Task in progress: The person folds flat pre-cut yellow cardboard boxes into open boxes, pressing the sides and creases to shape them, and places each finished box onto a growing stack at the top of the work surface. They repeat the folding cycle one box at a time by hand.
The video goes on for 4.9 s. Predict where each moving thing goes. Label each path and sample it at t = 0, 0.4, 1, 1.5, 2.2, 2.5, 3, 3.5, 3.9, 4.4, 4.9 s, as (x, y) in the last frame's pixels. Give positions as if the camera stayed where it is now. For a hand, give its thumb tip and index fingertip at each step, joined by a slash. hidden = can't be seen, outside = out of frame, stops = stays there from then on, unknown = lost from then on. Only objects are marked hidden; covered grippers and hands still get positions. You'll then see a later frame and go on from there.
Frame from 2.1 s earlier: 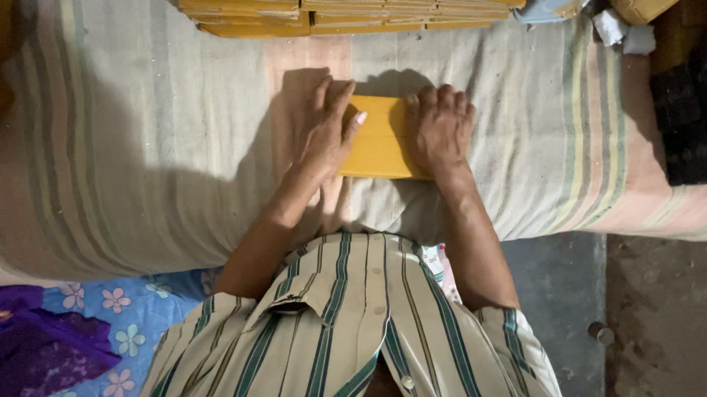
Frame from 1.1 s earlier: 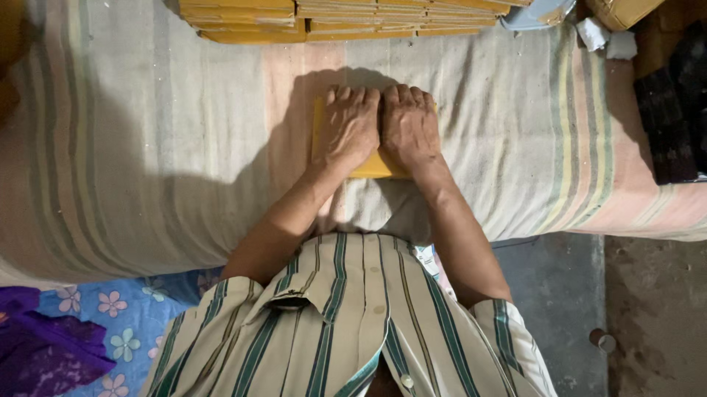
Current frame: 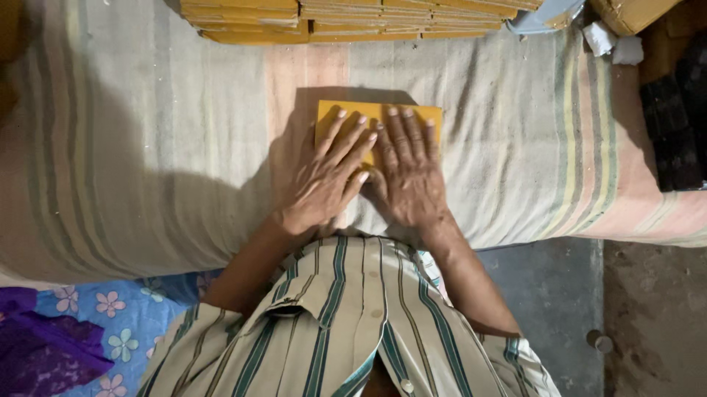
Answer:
left hand: (366, 174)/(370, 131) (354, 186)/(360, 113) (364, 185)/(362, 110) (362, 181)/(366, 114) (366, 169)/(349, 111) (372, 143)/(361, 104) (369, 126)/(355, 86) (371, 120)/(358, 78) (363, 110)/(347, 73) (357, 101)/(337, 63) (363, 100)/(340, 62)
right hand: (363, 167)/(379, 118) (360, 178)/(381, 111) (382, 182)/(402, 106) (375, 158)/(380, 110) (382, 165)/(408, 114) (381, 143)/(405, 105) (378, 126)/(402, 89) (380, 123)/(402, 88) (384, 107)/(409, 73) (395, 106)/(416, 75) (391, 103)/(415, 69)

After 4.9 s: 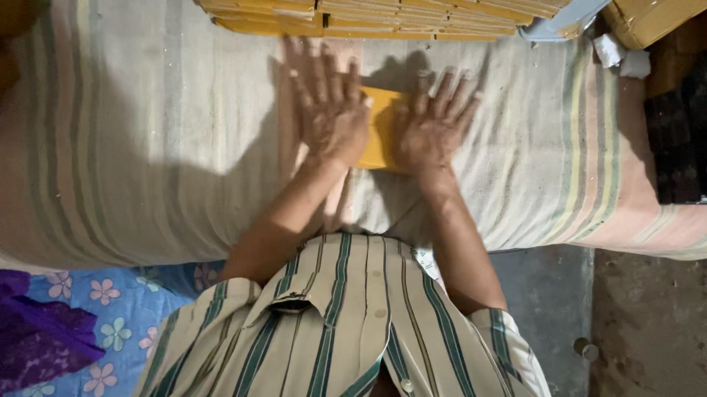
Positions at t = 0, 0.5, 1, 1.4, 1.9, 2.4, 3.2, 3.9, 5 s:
left hand: (371, 99)/(350, 59) (371, 96)/(350, 56) (368, 106)/(372, 90) (369, 94)/(361, 89) (372, 92)/(374, 83) (377, 98)/(379, 87) (369, 192)/(377, 125) (368, 182)/(368, 112) (379, 149)/(363, 102)
right hand: (398, 103)/(424, 70) (383, 104)/(409, 72) (389, 107)/(393, 90) (412, 82)/(432, 73) (393, 98)/(395, 90) (390, 92)/(393, 87) (371, 184)/(400, 113) (396, 184)/(409, 99) (386, 147)/(421, 98)

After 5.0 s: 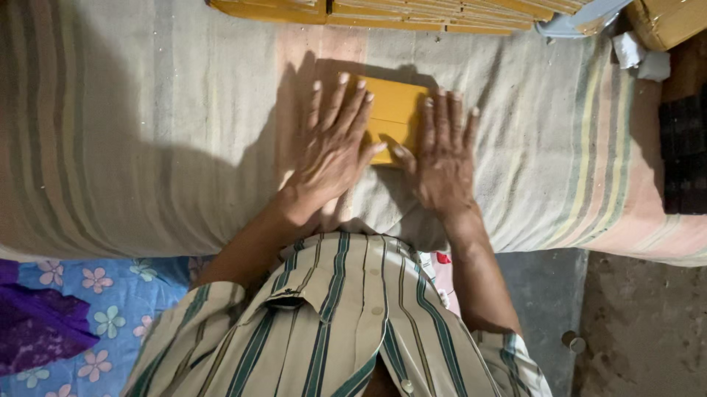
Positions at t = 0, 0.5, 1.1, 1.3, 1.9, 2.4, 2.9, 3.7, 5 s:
small yellow cardboard box: (395, 124) (398, 120) (398, 120) (392, 118) (410, 132) hidden hidden hidden hidden
yellow cardboard box with creased corner: hidden hidden hidden hidden outside outside outside outside (399, 123)
left hand: (381, 143)/(366, 93) (394, 71)/(378, 63) (376, 100)/(376, 57) (368, 90)/(354, 51) (371, 129)/(343, 76) outside outside outside (292, 66)/(298, 59)
right hand: (389, 142)/(427, 92) (406, 84)/(417, 79) (382, 103)/(396, 62) (401, 100)/(420, 62) (461, 139)/(483, 105) (439, 144)/(447, 112) (417, 149)/(434, 116) (409, 153)/(428, 122) (490, 143)/(521, 115)

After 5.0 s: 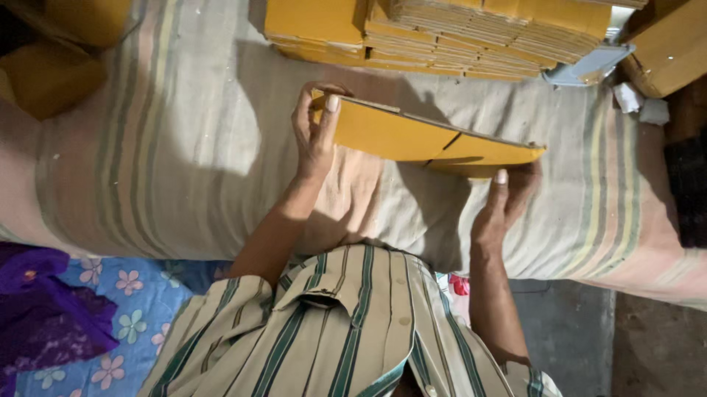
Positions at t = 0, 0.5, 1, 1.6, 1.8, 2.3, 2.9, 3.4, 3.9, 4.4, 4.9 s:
yellow cardboard box with creased corner: (425, 138) (431, 124) (436, 122) (443, 124) (445, 124) (440, 127) (442, 128) (439, 131) (438, 134) (436, 135) (428, 133)
left hand: (333, 98)/(338, 93) (355, 108)/(355, 88) (363, 144)/(349, 102) (380, 157)/(363, 84) (389, 156)/(370, 89) (389, 160)/(368, 90) (380, 148)/(376, 95) (384, 143)/(391, 120) (382, 124)/(373, 77) (395, 122)/(388, 95) (387, 104)/(389, 72)
right hand: (505, 173)/(533, 151) (499, 165)/(517, 130) (518, 138)/(518, 96) (493, 177)/(523, 130) (491, 170)/(524, 131) (475, 174)/(464, 149) (474, 177)/(471, 150) (480, 179)/(470, 153) (476, 164)/(521, 127) (500, 135)/(505, 121) (448, 130)/(482, 99)

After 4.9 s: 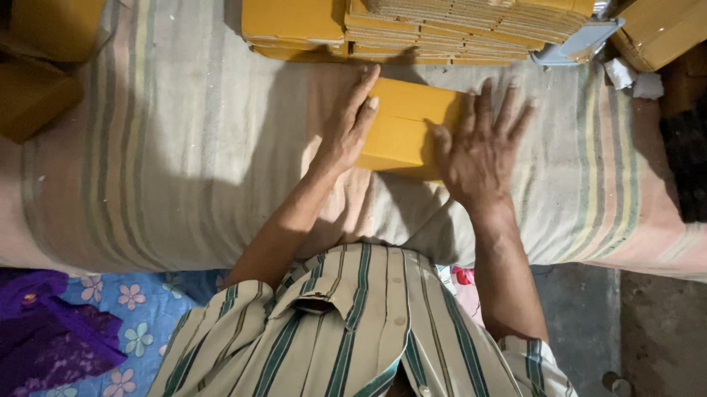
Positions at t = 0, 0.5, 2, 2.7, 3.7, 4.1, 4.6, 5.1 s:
left hand: (376, 98)/(375, 65) (322, 94)/(342, 76) (375, 99)/(372, 84) (416, 98)/(416, 88) (388, 85)/(380, 88) (387, 81)/(378, 81) (380, 81)/(380, 67) (387, 81)/(378, 85)
right hand: (439, 120)/(472, 85) (352, 111)/(362, 64) (427, 97)/(445, 70) (461, 100)/(469, 99) (431, 97)/(447, 82) (429, 98)/(439, 88) (396, 87)/(407, 69) (425, 93)/(441, 79)

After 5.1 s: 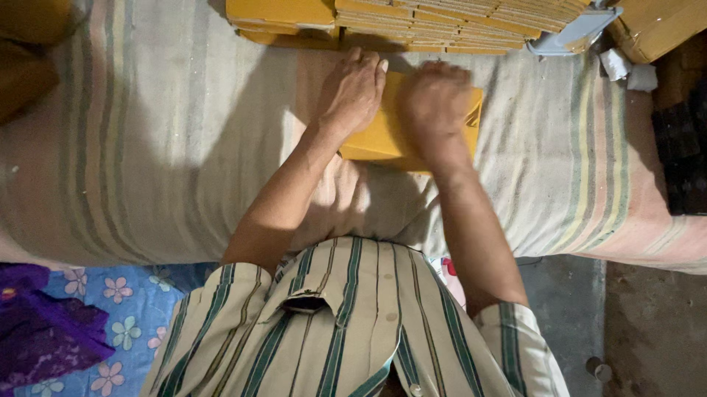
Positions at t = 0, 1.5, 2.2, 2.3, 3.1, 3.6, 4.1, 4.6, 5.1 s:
left hand: (379, 68)/(370, 73) (424, 89)/(426, 66) (384, 66)/(369, 58) (375, 65)/(360, 65) (378, 67)/(366, 56) (387, 68)/(380, 54) (384, 78)/(387, 58) (389, 90)/(403, 62) (405, 129)/(405, 84)
right hand: (419, 82)/(434, 67) (443, 85)/(452, 89) (449, 84)/(466, 75) (462, 88)/(477, 87) (459, 86)/(477, 69) (445, 76)/(464, 77) (434, 88)/(440, 102) (432, 84)/(432, 68) (409, 120)/(419, 83)

